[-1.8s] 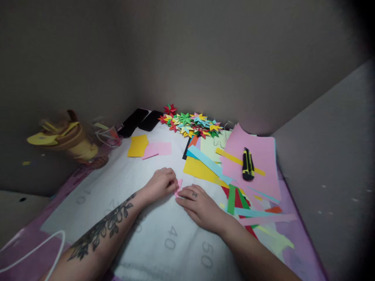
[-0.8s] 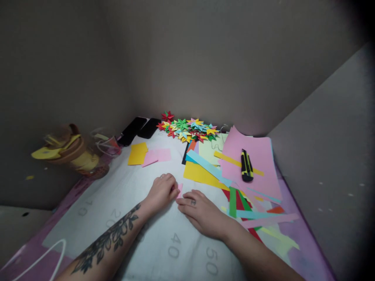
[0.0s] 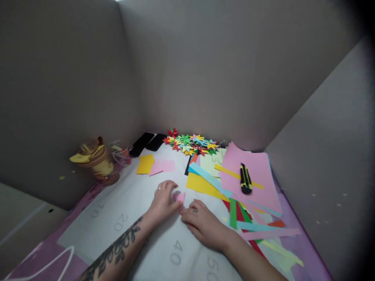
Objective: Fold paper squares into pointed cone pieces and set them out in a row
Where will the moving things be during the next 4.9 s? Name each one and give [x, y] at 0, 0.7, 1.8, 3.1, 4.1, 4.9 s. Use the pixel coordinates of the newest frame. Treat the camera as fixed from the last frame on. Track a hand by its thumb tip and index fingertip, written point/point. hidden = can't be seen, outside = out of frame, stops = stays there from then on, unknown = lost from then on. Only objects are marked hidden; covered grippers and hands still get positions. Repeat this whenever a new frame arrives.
small folded pink paper: [180, 200] [181, 200] [192, 191] [192, 189] [191, 183] [189, 193]
left hand: [178, 200]/[177, 188] [177, 199]/[177, 193] [186, 194]/[189, 189] [186, 190]/[188, 177] [192, 185]/[191, 188] [192, 192]/[189, 193]
right hand: [189, 223]/[183, 225] [188, 224]/[183, 225] [198, 195]/[196, 197] [193, 191]/[199, 201] [195, 186]/[195, 192] [196, 189]/[193, 189]

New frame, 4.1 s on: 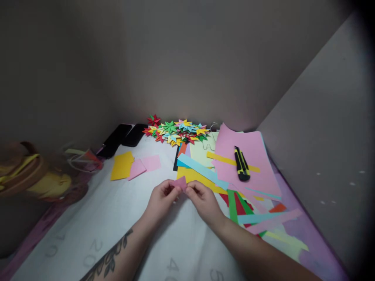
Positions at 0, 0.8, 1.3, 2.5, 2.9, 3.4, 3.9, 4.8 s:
small folded pink paper: [180, 184] [179, 200] [176, 186] [181, 188] [186, 186] [193, 187] [192, 189] [190, 196]
left hand: [182, 187]/[181, 190] [182, 198]/[179, 200] [181, 190]/[174, 190] [184, 192]/[181, 187] [186, 194]/[182, 184] [185, 195]/[182, 189] [184, 194]/[184, 194] [190, 199]/[184, 195]
right hand: [186, 188]/[187, 194] [187, 193]/[184, 192] [185, 195]/[187, 198] [182, 197]/[185, 189] [187, 191]/[191, 186] [188, 191]/[193, 182] [187, 191]/[192, 183] [190, 195]/[190, 189]

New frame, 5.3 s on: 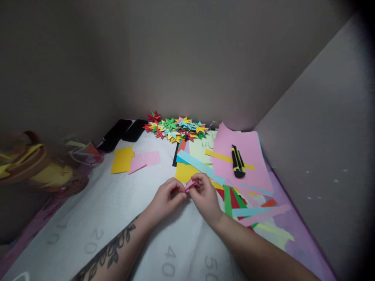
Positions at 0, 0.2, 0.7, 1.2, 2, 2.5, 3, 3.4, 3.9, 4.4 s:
left hand: [185, 194]/[184, 195] [183, 190]/[187, 191] [180, 188]/[185, 190] [181, 188]/[182, 188] [182, 187]/[179, 185] [183, 187]/[180, 191] [182, 191]/[182, 195] [176, 184]/[177, 188] [182, 188]/[181, 186] [184, 189]/[183, 185]
right hand: [190, 186]/[192, 179] [191, 183]/[194, 179] [191, 184]/[195, 178] [188, 183]/[193, 177] [189, 182]/[195, 176] [185, 186]/[191, 179] [186, 187]/[194, 177] [199, 173]/[206, 170] [191, 181]/[199, 172] [185, 187]/[194, 173]

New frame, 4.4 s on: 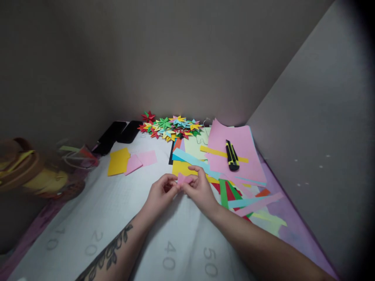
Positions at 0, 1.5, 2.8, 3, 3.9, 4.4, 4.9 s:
small folded pink paper: [183, 180] [179, 182] [181, 179] [182, 178] [181, 179] [177, 186] [173, 179]
left hand: [181, 186]/[179, 182] [175, 182]/[175, 178] [175, 184]/[177, 184] [174, 184]/[177, 183] [181, 184]/[173, 181] [179, 187]/[174, 180] [170, 177]/[163, 173]
right hand: [182, 183]/[189, 170] [185, 180]/[182, 180] [186, 181]/[184, 180] [187, 181]/[184, 181] [184, 178]/[192, 180] [183, 181]/[189, 180] [181, 182]/[188, 180]

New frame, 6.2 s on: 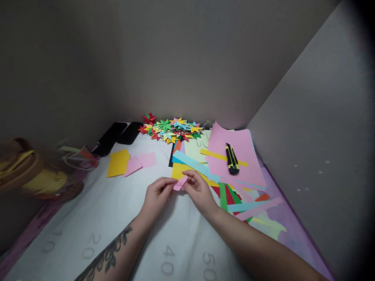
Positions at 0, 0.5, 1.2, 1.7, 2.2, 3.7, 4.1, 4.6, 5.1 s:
small folded pink paper: [180, 183] [181, 188] [179, 181] [180, 185] [179, 188] [179, 189] [179, 189] [178, 187] [178, 191]
left hand: [173, 185]/[178, 183] [178, 187]/[180, 187] [174, 183]/[173, 182] [176, 186]/[178, 183] [176, 186]/[178, 184] [176, 187]/[179, 190] [176, 187]/[177, 191] [179, 190]/[176, 180] [174, 185]/[175, 191]
right hand: [184, 183]/[182, 175] [184, 181]/[184, 185] [185, 178]/[185, 178] [183, 182]/[182, 184] [183, 185]/[180, 188] [183, 189]/[180, 190] [182, 188]/[182, 191] [184, 184]/[188, 184] [182, 188]/[185, 188]

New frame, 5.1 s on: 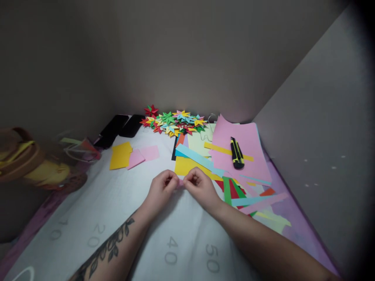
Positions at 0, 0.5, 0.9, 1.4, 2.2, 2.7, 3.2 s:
small folded pink paper: [181, 184] [183, 186] [181, 188] [182, 186] [162, 161] [162, 158] [160, 157]
left hand: [177, 178]/[178, 184] [179, 179]/[180, 181] [180, 182]/[179, 177] [181, 183]/[180, 177] [150, 165]/[155, 164] [149, 167]/[155, 164] [150, 169]/[155, 162]
right hand: [185, 181]/[188, 182] [186, 177]/[188, 174] [184, 183]/[183, 179] [185, 180]/[187, 177] [166, 156]/[163, 157] [158, 163]/[163, 156] [159, 169]/[158, 160]

